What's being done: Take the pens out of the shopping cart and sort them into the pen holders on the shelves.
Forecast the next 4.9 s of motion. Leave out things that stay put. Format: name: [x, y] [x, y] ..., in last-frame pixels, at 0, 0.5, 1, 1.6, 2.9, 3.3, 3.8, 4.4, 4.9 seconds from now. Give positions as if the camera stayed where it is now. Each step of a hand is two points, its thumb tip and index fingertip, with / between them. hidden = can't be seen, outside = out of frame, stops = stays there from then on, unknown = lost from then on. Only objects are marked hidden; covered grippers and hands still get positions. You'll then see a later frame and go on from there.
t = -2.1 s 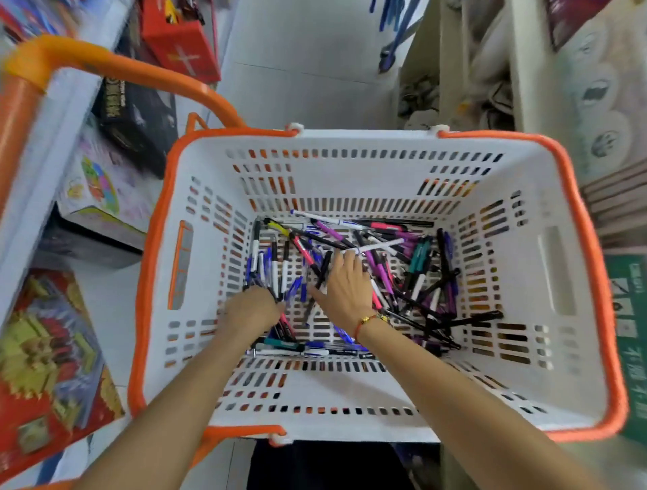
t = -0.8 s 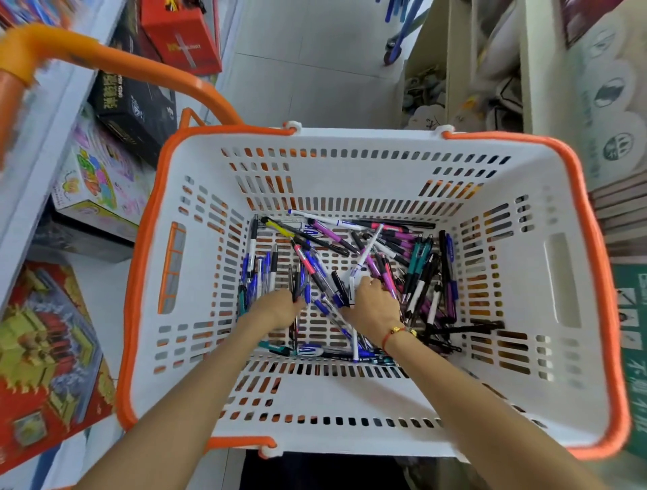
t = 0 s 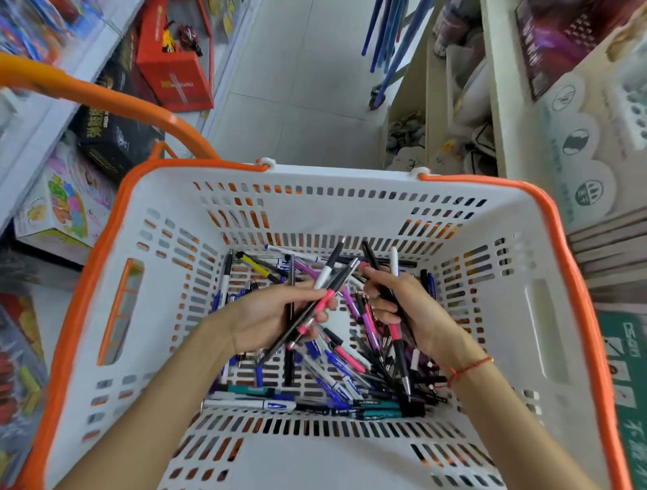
white pen with blue cap end: [395, 278] [386, 275] [383, 281] [359, 286] [357, 282] [370, 309] [360, 291] [390, 294] [398, 287]
pink and black pen: [317, 309] [327, 332] [309, 332] [307, 276] [307, 261] [307, 273] [306, 287] [284, 265] [305, 279]
pink and black pen: [395, 331] [395, 338] [395, 340] [385, 348] [373, 351] [370, 339] [367, 323] [363, 305] [362, 288]
white pen with black grip: [325, 276] [340, 293] [325, 291] [271, 250] [296, 274] [309, 273] [296, 277] [277, 269] [296, 282]
black pen: [308, 313] [305, 341] [301, 365] [305, 296] [315, 289] [300, 300] [296, 306] [285, 298] [295, 324]
black pen: [382, 283] [369, 266] [364, 271] [343, 286] [340, 279] [356, 294] [331, 284] [297, 300] hidden
black pen: [290, 318] [295, 327] [298, 324] hidden hidden [295, 288] hidden hidden [284, 288]
left hand: [333, 295]/[341, 297] [340, 312]/[361, 319] [339, 305]/[346, 313] [301, 257]/[309, 244] [312, 262]/[329, 263] [327, 273]/[338, 285] [316, 264]/[328, 279] [300, 259]/[310, 262] [324, 281]/[333, 281]
right hand: [363, 271]/[360, 280] [347, 281]/[365, 304] [343, 278]/[349, 307] [330, 295]/[333, 310] [327, 284]/[335, 310] [349, 270]/[339, 287] [339, 293]/[317, 286] [370, 271]/[366, 247] [385, 254]/[363, 270]

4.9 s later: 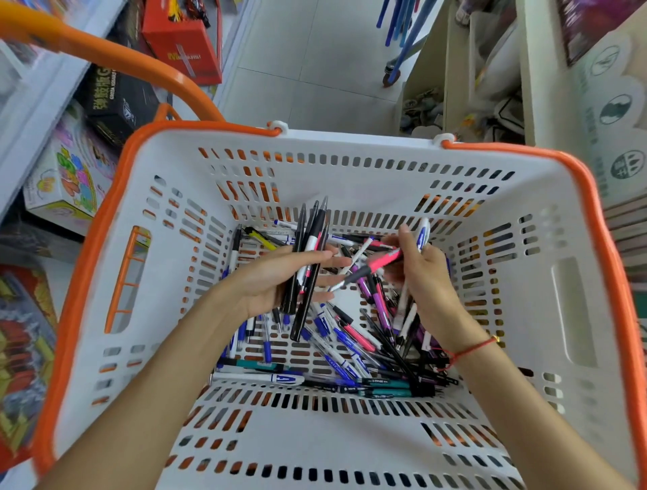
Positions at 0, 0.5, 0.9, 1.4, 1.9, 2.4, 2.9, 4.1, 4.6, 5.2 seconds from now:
white pen with blue cap end: [413, 263] [436, 240] [423, 240] [401, 252] [352, 286] [338, 326] [313, 324] [339, 256] [377, 271] [457, 232]
pink and black pen: [316, 253] [319, 251] [312, 245] [291, 236] [325, 256] [348, 282] [313, 315] [332, 275] [371, 288] [471, 327]
pink and black pen: [376, 264] [371, 244] [373, 238] [314, 265] [336, 306] [321, 336] [290, 345] [343, 286] hidden hidden
white pen with black grip: [307, 255] [309, 256] [306, 255] [285, 241] [313, 261] [331, 284] hidden hidden hidden hidden
black pen: [305, 298] [318, 293] [333, 282] [329, 293] [325, 306] [313, 331] [298, 310] [322, 289] hidden hidden
black pen: [294, 261] [297, 263] [297, 260] [300, 263] [303, 266] [313, 291] hidden hidden hidden hidden
left hand: [337, 254]/[346, 255] [338, 258]/[346, 256] [334, 245]/[345, 241] [314, 231]/[328, 228] [343, 266]/[354, 265] [360, 305]/[372, 303] [358, 310]/[357, 312] [347, 249]/[353, 248] [395, 275]/[378, 272] [471, 388]/[420, 318]
right hand: [402, 228]/[377, 244] [414, 218]/[404, 247] [403, 217]/[404, 242] [388, 217]/[372, 250] [354, 234]/[341, 217] [388, 218]/[370, 219] [354, 254]/[334, 274] [316, 329]/[319, 316] [355, 325]/[372, 350] [486, 384]/[507, 399]

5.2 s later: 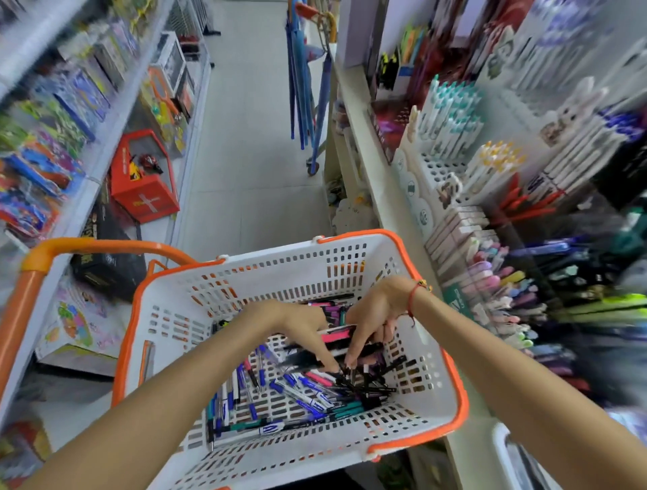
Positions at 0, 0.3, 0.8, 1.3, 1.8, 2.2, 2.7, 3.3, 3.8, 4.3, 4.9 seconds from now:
white pen with blue cap end: [323, 288] [337, 269] [364, 234] [470, 217] [502, 187] [518, 179] [523, 182] [577, 182] [615, 189] [628, 183] [577, 170]
pink and black pen: [331, 333] [355, 334] [369, 244] [469, 232] [503, 206] [516, 199] [530, 188] [568, 200] [594, 208] [599, 199] [553, 187]
pink and black pen: hidden hidden hidden hidden hidden hidden hidden [589, 182] [615, 200] [639, 187] [594, 169]
white pen with black grip: hidden hidden hidden hidden [526, 202] [545, 198] [564, 193] outside outside outside hidden
black pen: hidden hidden [385, 257] [493, 245] outside outside hidden hidden hidden hidden hidden
black pen: hidden hidden hidden hidden [507, 219] [523, 211] [538, 199] [581, 216] [639, 214] [645, 210] outside
black pen: hidden hidden hidden hidden hidden hidden hidden hidden hidden [585, 241] [562, 222]
left hand: [342, 365]/[324, 340] [360, 362]/[345, 369] [391, 263]/[402, 268] [493, 253]/[502, 260] [540, 217]/[542, 221] [555, 215]/[564, 218] [567, 208]/[580, 217] [619, 213]/[627, 228] outside/[646, 228] outside [606, 187]/[616, 203]
right hand: [350, 360]/[360, 364] [354, 276]/[366, 296] [399, 234]/[384, 244] [501, 227]/[499, 222] outside outside [631, 156]/[646, 149] outside outside outside outside

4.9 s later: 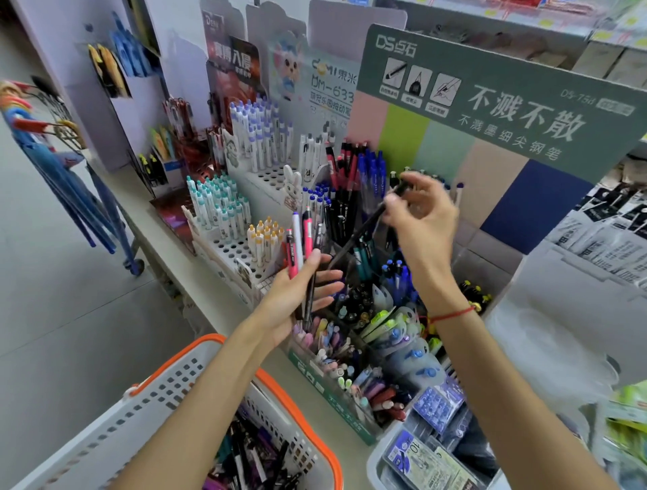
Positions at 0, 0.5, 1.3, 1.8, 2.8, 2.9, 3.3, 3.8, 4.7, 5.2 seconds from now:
white pen with blue cap end: [298, 248] [290, 251] [290, 259] [304, 246] [455, 203] [492, 203] [459, 229] [452, 208] stops
pink and black pen: [291, 265] [282, 270] [282, 274] [294, 264] [344, 258] [338, 258] [336, 263] [319, 254] [307, 248] [330, 191]
pink and black pen: [308, 242] [302, 243] [298, 249] [317, 243] [382, 244] [372, 243] [375, 251] [355, 234] [350, 174] [345, 152]
black pen: [362, 230] [347, 226] hidden hidden hidden hidden hidden hidden hidden hidden
black pen: [310, 288] [303, 276] [386, 201] [338, 221] hidden hidden hidden hidden hidden hidden
left hand: [321, 253]/[334, 259] [310, 259]/[323, 258] [306, 262]/[320, 256] [320, 257]/[337, 255] [369, 256]/[387, 265] [362, 258]/[379, 264] [363, 269]/[380, 269] [347, 251]/[360, 248] [308, 228]/[326, 235] [332, 202]/[334, 189]
right hand: [390, 195]/[400, 175] [353, 207]/[351, 196] [410, 178]/[423, 171] [338, 201]/[339, 199] [516, 187]/[512, 183] [554, 179]/[552, 175] [455, 194]/[459, 191] [366, 208]/[362, 204] [349, 144]/[356, 145] [330, 174]/[326, 181]

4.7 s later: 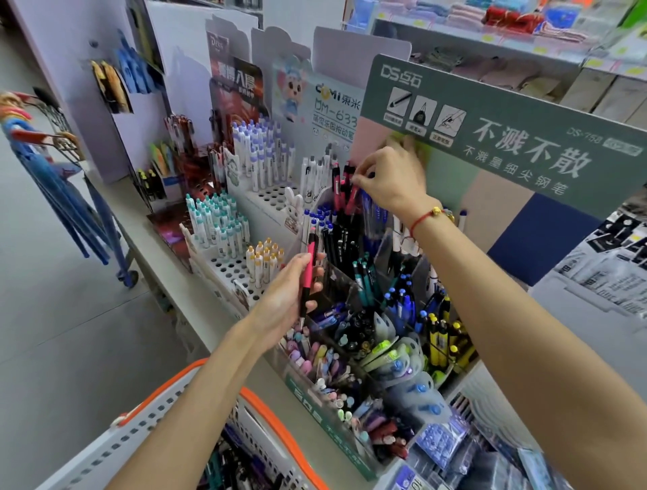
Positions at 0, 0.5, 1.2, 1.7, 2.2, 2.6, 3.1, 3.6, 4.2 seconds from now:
pink and black pen: [308, 275] [334, 219] [354, 173] [349, 197] hidden hidden hidden hidden hidden
pink and black pen: [353, 198] [350, 180] hidden hidden hidden hidden hidden hidden hidden
teal and black pen: hidden hidden hidden hidden hidden hidden [206, 477] outside outside
left hand: [310, 254]/[329, 261] [335, 229]/[337, 215] [323, 208]/[326, 181] [322, 209]/[325, 181] [243, 291]/[254, 275] [140, 487]/[150, 467] outside outside outside
right hand: [353, 169]/[360, 170] [335, 202]/[330, 209] [358, 141]/[364, 158] [333, 180]/[338, 172] [292, 251]/[285, 247] [217, 461]/[218, 467] outside/[228, 464] outside/[181, 483] outside

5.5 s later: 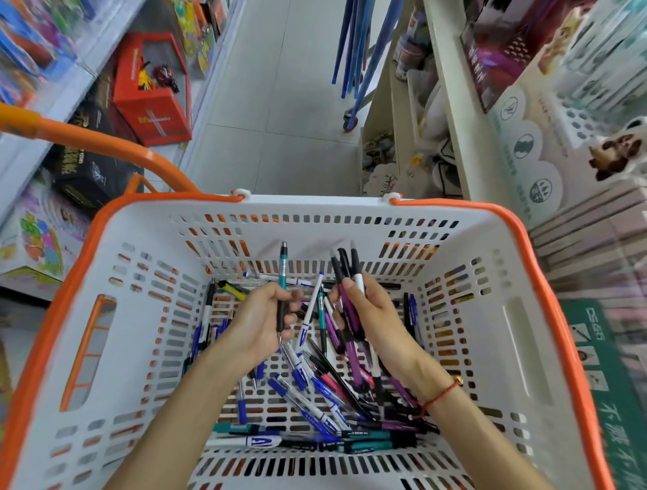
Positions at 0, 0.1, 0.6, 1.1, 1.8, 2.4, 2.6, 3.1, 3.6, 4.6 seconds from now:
teal and black pen: [282, 286] [290, 293] [312, 312] [311, 302] [312, 282] [274, 277] [287, 289] [301, 308] [281, 298] [307, 314]
purple and black pen: [353, 359] [344, 352] [339, 333] [315, 329] [311, 305] [286, 302] [296, 294] [307, 337] [293, 321] [297, 347]
purple and black pen: [347, 301] [354, 297] [379, 298] [376, 300] [365, 324] [362, 323] [352, 331] [359, 326] [344, 269] hidden
white pen with black grip: [360, 286] [365, 283] [362, 354] [397, 283] [364, 294] [369, 299] [355, 305] [371, 294] [395, 276] [358, 359]
left hand: [291, 299]/[302, 298] [302, 296]/[306, 307] [327, 321]/[346, 318] [317, 323]/[333, 314] [320, 310]/[326, 319] [299, 281]/[305, 280] [312, 292]/[314, 300] [324, 310]/[338, 319] [299, 294]/[316, 298] [340, 318]/[334, 332]
right hand: [344, 280]/[333, 296] [350, 275]/[337, 288] [373, 275]/[364, 280] [384, 277]/[376, 284] [345, 297]/[349, 314] [348, 293]/[350, 315] [336, 301]/[331, 320] [341, 288]/[329, 304] [363, 276]/[370, 286] [371, 279]/[359, 290]

